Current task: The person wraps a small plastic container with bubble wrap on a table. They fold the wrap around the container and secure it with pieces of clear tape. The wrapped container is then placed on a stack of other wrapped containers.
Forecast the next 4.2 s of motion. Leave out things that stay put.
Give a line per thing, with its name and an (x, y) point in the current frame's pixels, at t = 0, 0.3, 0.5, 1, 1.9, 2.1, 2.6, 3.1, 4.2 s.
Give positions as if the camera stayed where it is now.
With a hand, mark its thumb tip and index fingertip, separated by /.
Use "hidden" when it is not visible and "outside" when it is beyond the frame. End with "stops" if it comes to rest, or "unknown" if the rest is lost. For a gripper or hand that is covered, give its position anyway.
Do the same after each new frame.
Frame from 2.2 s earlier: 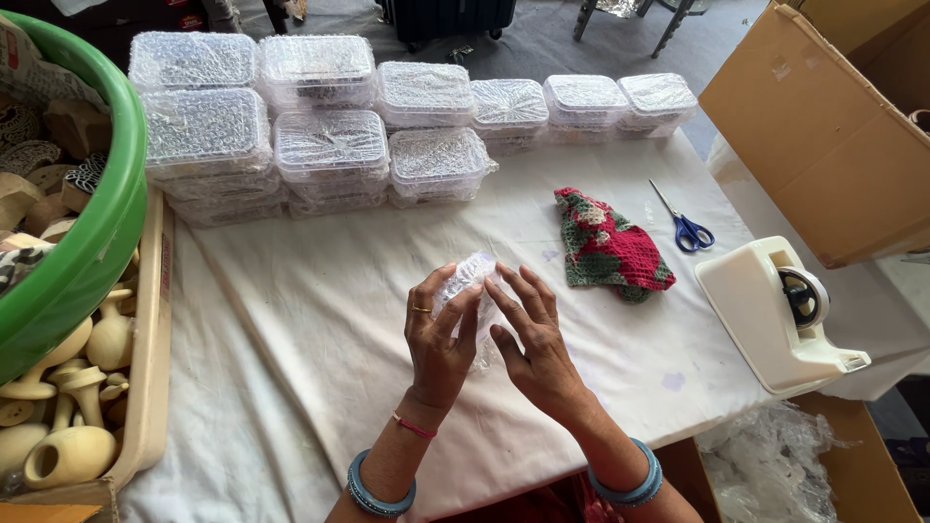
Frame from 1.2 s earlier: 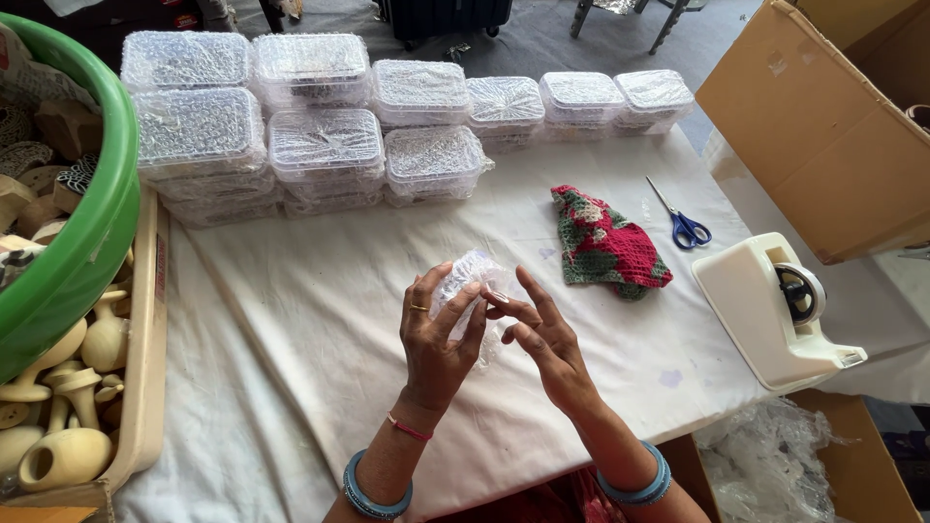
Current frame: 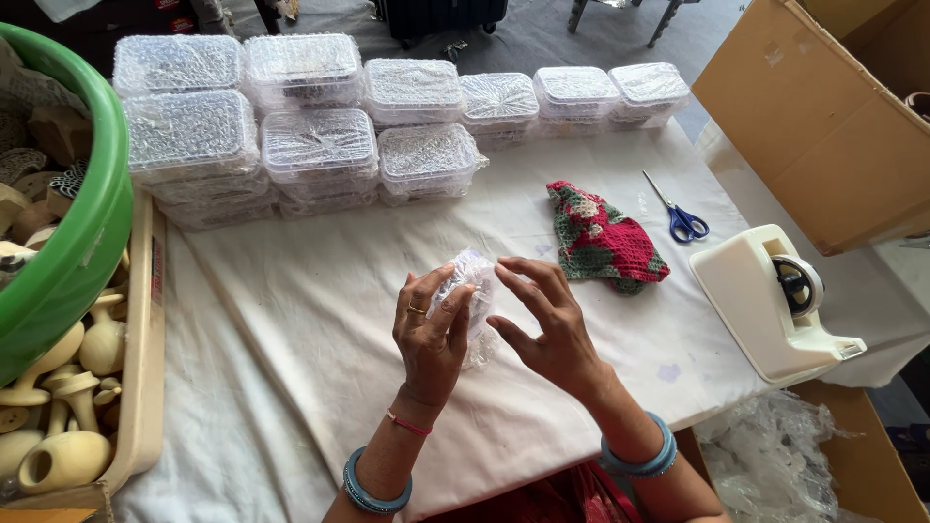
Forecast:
small plastic container in bubble wrap: (468, 296) (467, 297) (468, 299) (460, 300) (464, 299) (459, 295) (463, 297) (461, 296) (425, 305)
left hand: (471, 297)/(471, 285) (470, 297)/(472, 287) (466, 295)/(468, 284) (465, 297)/(470, 282) (461, 292)/(461, 273) (454, 287)/(459, 265) (447, 291)/(459, 265) (452, 277)/(452, 259) (394, 282)/(393, 269)
right hand: (487, 319)/(497, 267) (487, 302)/(488, 291) (512, 285)/(517, 276) (469, 274)/(474, 264) (474, 301)/(463, 280) (470, 311)/(457, 289) (483, 299)/(472, 276) (480, 319)/(474, 296) (818, 335)/(812, 334)

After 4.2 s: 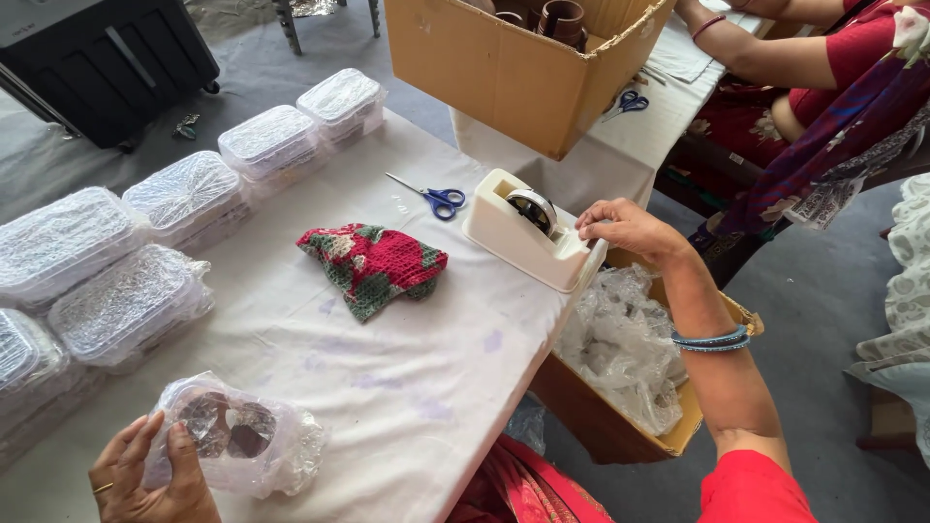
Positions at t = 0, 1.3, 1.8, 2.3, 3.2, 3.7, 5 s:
small plastic container in bubble wrap: (235, 433) (258, 429) (247, 434) (252, 436) (268, 422) (258, 415) (267, 389)
piece of clear tape: hidden (502, 297) (232, 403) (243, 400) hidden hidden hidden
left hand: (181, 436)/(169, 427) (205, 421)/(186, 407) (219, 422)/(198, 407) (223, 420)/(200, 408) (214, 417)/(193, 406) (201, 433)/(136, 401) (231, 415)/(189, 400)
right hand: (581, 234)/(580, 234) (513, 300)/(507, 294) (236, 405)/(239, 401) (239, 404)/(251, 394) (288, 381)/(291, 354) (286, 403)/(275, 355) (381, 314)/(374, 277)

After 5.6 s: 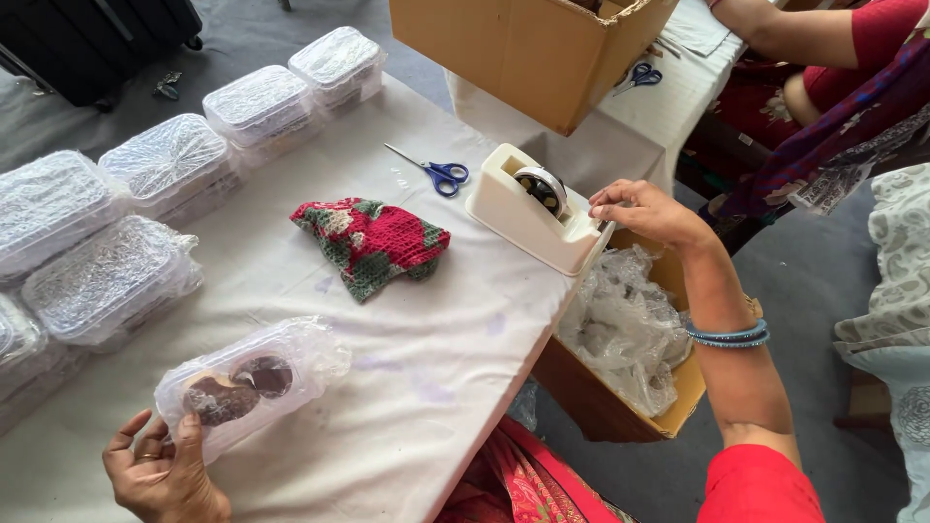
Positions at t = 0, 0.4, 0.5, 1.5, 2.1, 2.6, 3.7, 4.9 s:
small plastic container in bubble wrap: (250, 385) (250, 386) (248, 387) (254, 373) (219, 400) (239, 387) (244, 360) (224, 337)
piece of clear tape: hidden (593, 214) (598, 208) (570, 256) (206, 409) (232, 370) hidden hidden
left hand: (196, 419)/(149, 419) (198, 420)/(155, 423) (196, 422)/(150, 424) (200, 404)/(159, 402) (205, 403)/(161, 407) (204, 406)/(157, 410) (181, 403)/(151, 403) (214, 341)/(166, 302)
right hand: (597, 211)/(592, 211) (598, 215)/(596, 216) (607, 209)/(607, 212) (574, 254)/(576, 245) (213, 417)/(227, 399) (237, 372)/(265, 332) (307, 308)/(294, 283) (245, 347)/(214, 244)

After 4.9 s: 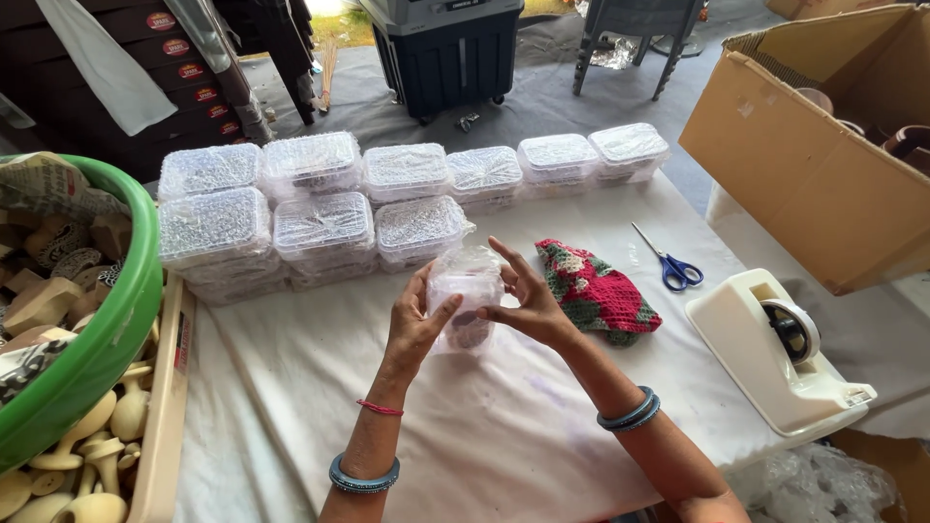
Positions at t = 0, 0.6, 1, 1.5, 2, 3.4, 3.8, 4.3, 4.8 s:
small plastic container in bubble wrap: (466, 302) (457, 308) (459, 318) (461, 311) (461, 318) (458, 313) (452, 319) (444, 319) (446, 324)
left hand: (464, 300)/(444, 262) (452, 302)/(422, 257) (460, 308)/(457, 288) (456, 304)/(448, 280) (439, 302)/(444, 279) (447, 295)/(446, 279) (442, 303)/(449, 287) (443, 307)/(434, 288) (407, 311)/(398, 278)
right hand: (478, 315)/(491, 239) (484, 300)/(477, 283) (479, 302)/(475, 284) (466, 303)/(467, 283) (478, 298)/(475, 285) (470, 300)/(469, 292) (469, 313)/(458, 305) (469, 324)/(456, 312) (453, 313)/(442, 288)

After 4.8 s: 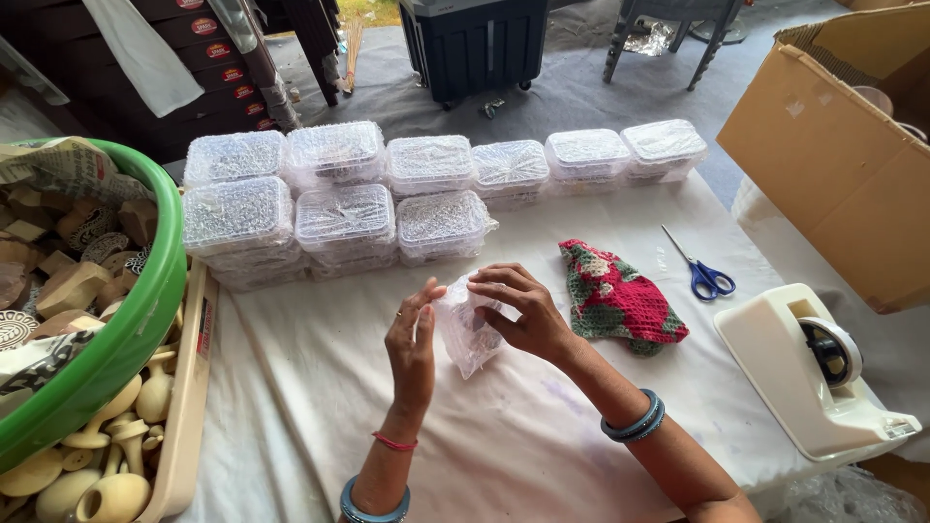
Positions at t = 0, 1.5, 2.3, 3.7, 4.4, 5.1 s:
left hand: (430, 309)/(422, 275) (459, 303)/(446, 257) (462, 308)/(464, 279) (463, 308)/(465, 298) (453, 309)/(455, 296) (466, 311)/(463, 302)
right hand: (477, 313)/(467, 287) (471, 304)/(476, 283) (469, 304)/(475, 283) (476, 304)/(485, 280) (503, 312)/(501, 297) (484, 304)/(487, 317)

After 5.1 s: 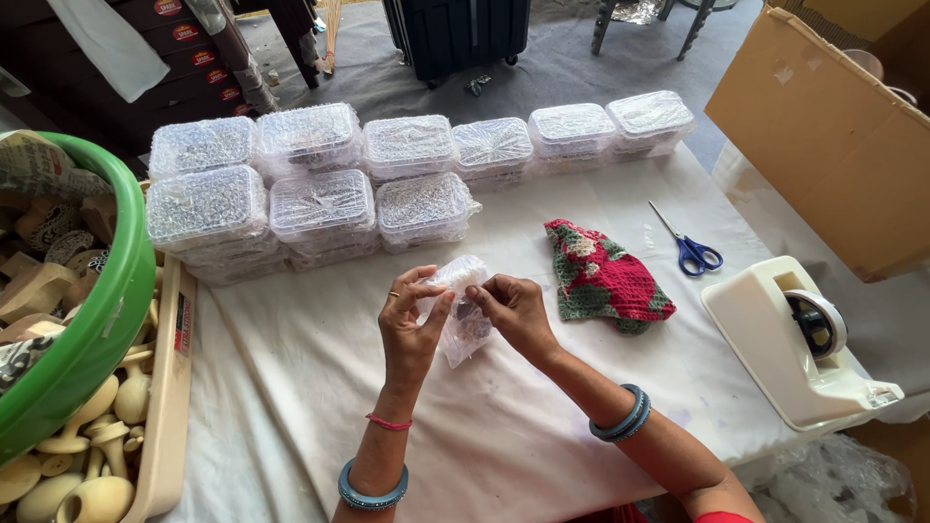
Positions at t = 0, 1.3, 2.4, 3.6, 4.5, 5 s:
piece of clear tape: hidden hidden hidden (908, 408) outside (521, 347)
left hand: (451, 298)/(447, 289) (457, 284)/(430, 259) (443, 293)/(429, 280) (436, 296)/(419, 283) (451, 297)/(435, 289) (458, 297)/(440, 287)
right hand: (470, 290)/(474, 302) (473, 281)/(477, 251) (885, 362)/(879, 360) (924, 416)/(914, 427) outside (523, 360)/(538, 350)

